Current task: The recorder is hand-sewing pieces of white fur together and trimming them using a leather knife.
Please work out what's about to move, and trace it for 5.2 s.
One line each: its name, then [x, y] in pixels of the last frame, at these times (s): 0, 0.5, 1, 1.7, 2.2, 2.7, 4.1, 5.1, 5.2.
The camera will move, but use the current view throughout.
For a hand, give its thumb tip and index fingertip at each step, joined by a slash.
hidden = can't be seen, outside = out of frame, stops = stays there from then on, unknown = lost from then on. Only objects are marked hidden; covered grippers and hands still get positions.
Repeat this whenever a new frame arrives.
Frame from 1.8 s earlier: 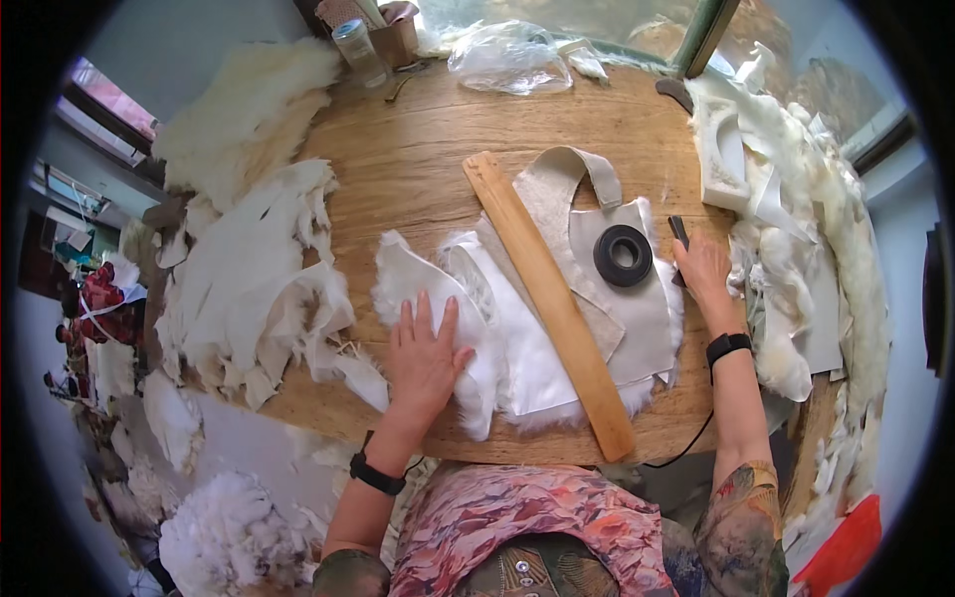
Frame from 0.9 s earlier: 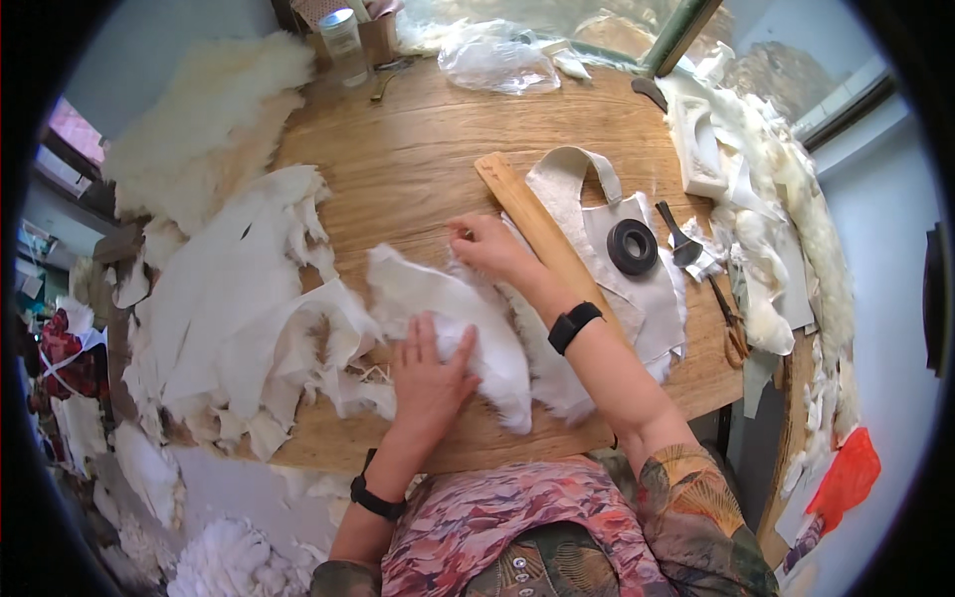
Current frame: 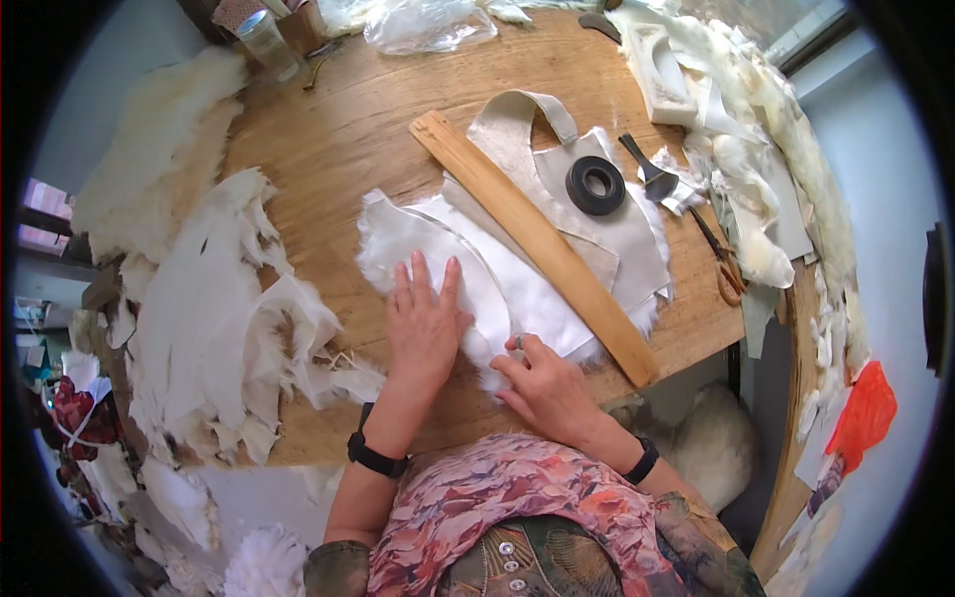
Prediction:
curved white fur piece: [448, 272] [453, 281] [450, 275] [440, 271] [432, 268] [494, 353] [477, 343] stops
long wooden ruler: [537, 239] [531, 244] [628, 194] [683, 208] [690, 214] stops
beige pattern template: [582, 224] [582, 224] [582, 224] [582, 224] [551, 222] [446, 288] [534, 244] [515, 256] [510, 255]
right hand: [504, 390]/[500, 366] [601, 323]/[614, 295] [671, 322]/[690, 286] [677, 210]/[689, 166] [549, 122]/[555, 119] [355, 237]/[303, 199] [449, 275]/[429, 242] [666, 113]/[668, 98] [679, 90]/[682, 75]

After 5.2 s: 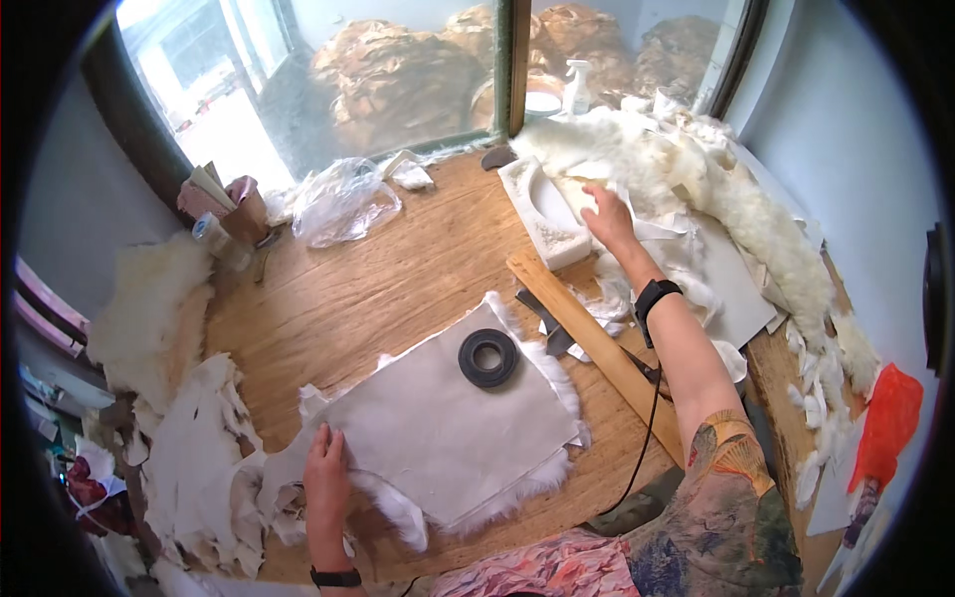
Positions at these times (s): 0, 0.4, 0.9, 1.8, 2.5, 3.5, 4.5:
curved white fur piece: [392, 507] [392, 507] [392, 507] [392, 507] [392, 507] [385, 454] [396, 449]
beige pattern template: [442, 418] [454, 418] [441, 409] [404, 447] [439, 426] [474, 352] [474, 352]
sewing needle with thread: hidden hidden [543, 237] [687, 435] [535, 523] [384, 443] [415, 443]
left hand: [340, 461]/[338, 434] [351, 444]/[347, 425] [352, 438]/[346, 422] [320, 531]/[329, 534] [295, 459]/[288, 420] [330, 413]/[335, 395] [356, 416]/[359, 399]
right hand: [583, 209]/[585, 189] [586, 232]/[587, 234] [542, 242]/[552, 248] [718, 424]/[718, 419] [541, 522]/[534, 519] [383, 453]/[396, 437] [425, 440]/[427, 438]

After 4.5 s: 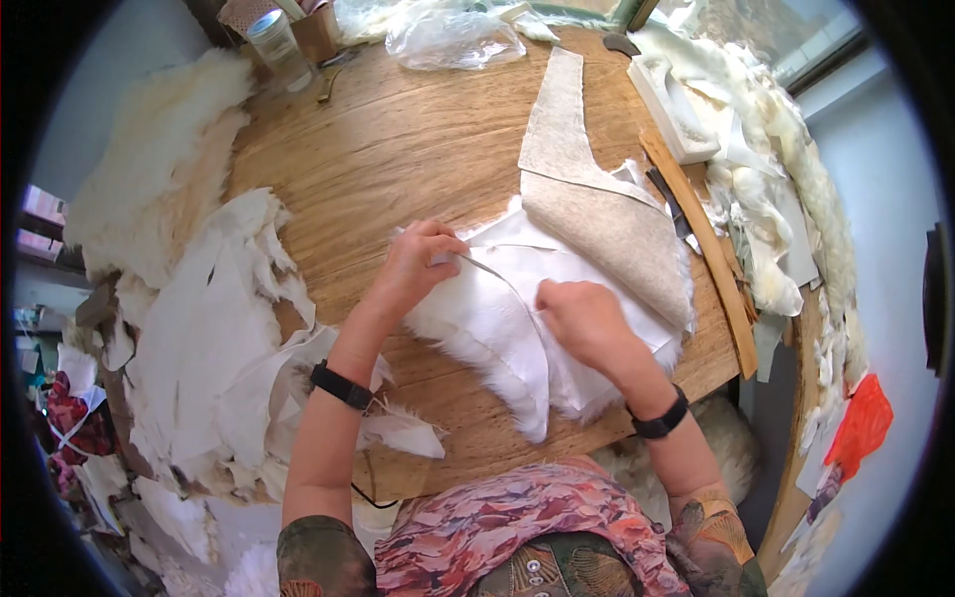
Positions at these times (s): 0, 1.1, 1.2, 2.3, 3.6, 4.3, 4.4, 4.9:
sewing needle with thread: [537, 306] [481, 265] [479, 263] [471, 251] stops
right hand: [552, 304]/[554, 302] [482, 280]/[494, 257] [489, 275]/[498, 256] [479, 246]/[481, 245] stops

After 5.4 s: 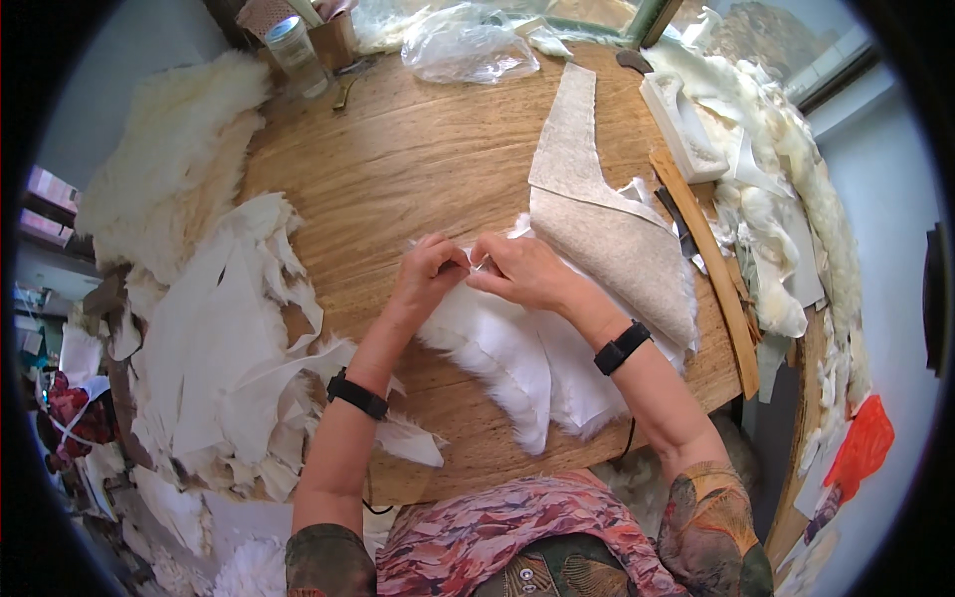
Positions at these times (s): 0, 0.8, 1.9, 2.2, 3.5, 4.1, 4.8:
curved white fur piece: [488, 331] [485, 334] [490, 328] [491, 321] [492, 327] [472, 303] [492, 329]
sewing needle with thread: [475, 267] [460, 260] [584, 447] [546, 422] [697, 276] [560, 296] [534, 368]
left hand: [461, 270]/[461, 264] [465, 270]/[461, 263] [463, 270]/[461, 265] [469, 268]/[467, 255] [468, 266]/[466, 264] [545, 332]/[557, 320] [473, 266]/[470, 267]
right hand: [478, 276]/[481, 253] [479, 271]/[475, 258] [598, 500]/[595, 487] [563, 430]/[562, 421] [702, 266]/[701, 261] [567, 309]/[572, 296] [546, 375]/[545, 367]

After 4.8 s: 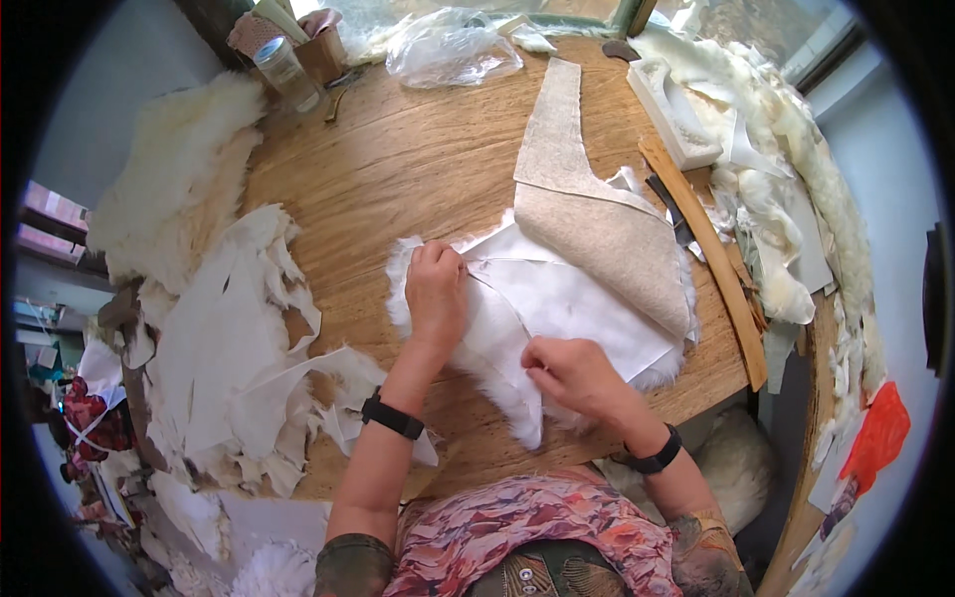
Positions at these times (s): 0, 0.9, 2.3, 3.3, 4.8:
curved white fur piece: [480, 325] [429, 293] [429, 293] [478, 323] [480, 325]
sewing needle with thread: [524, 363] [494, 382] [521, 376] [700, 196] [681, 361]
left hand: [461, 266]/[458, 267] [508, 305]/[505, 294] [486, 287]/[483, 280] [448, 265]/[445, 266] [533, 412]/[541, 401]
right hand: [536, 369]/[535, 362] [518, 379]/[518, 366] [547, 356]/[544, 349] [702, 192]/[703, 187] [721, 344]/[715, 333]

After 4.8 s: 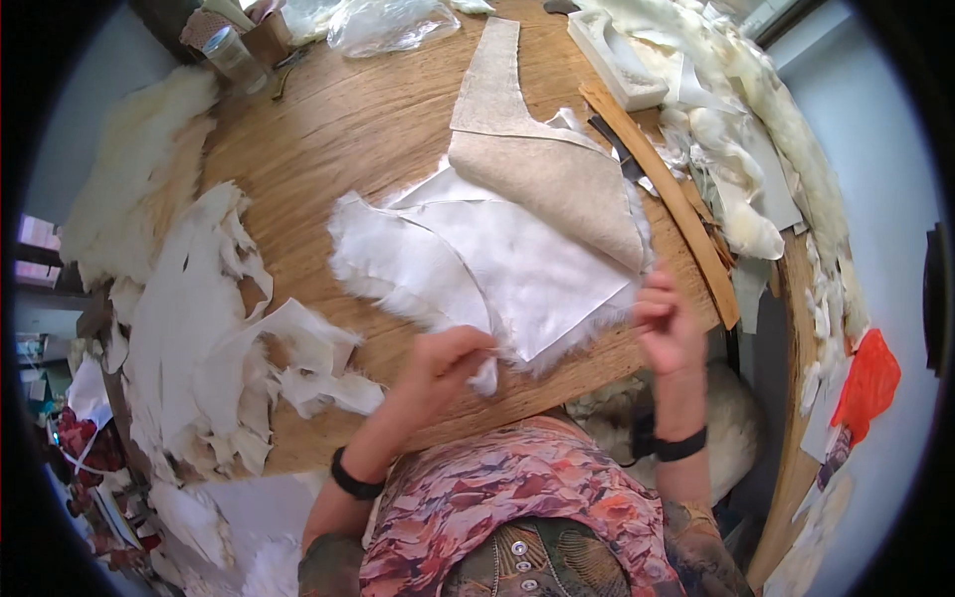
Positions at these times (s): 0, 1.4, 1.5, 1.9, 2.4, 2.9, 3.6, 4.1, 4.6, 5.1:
curved white fur piece: [419, 269] [419, 268] [419, 266] [421, 264] [454, 314] stops
sewing needle with thread: [639, 294] [558, 336] [545, 309] [491, 296] [481, 292] [482, 286] [499, 278] [490, 273] [486, 276] [481, 281]
left hand: [482, 355]/[490, 342] [469, 335]/[457, 272] [468, 335]/[456, 273] [460, 330]/[454, 274] [456, 293]/[476, 273] [462, 281]/[469, 274] [469, 276]/[472, 273] stops
right hand: [680, 273]/[672, 263] [561, 348]/[561, 345] [556, 319]/[553, 319] [482, 310]/[504, 289] [483, 316]/[501, 288] [484, 300]/[496, 290] [501, 281]/[507, 274] [502, 271]/[501, 267] [497, 272]/[496, 270] [482, 288]/[495, 271]

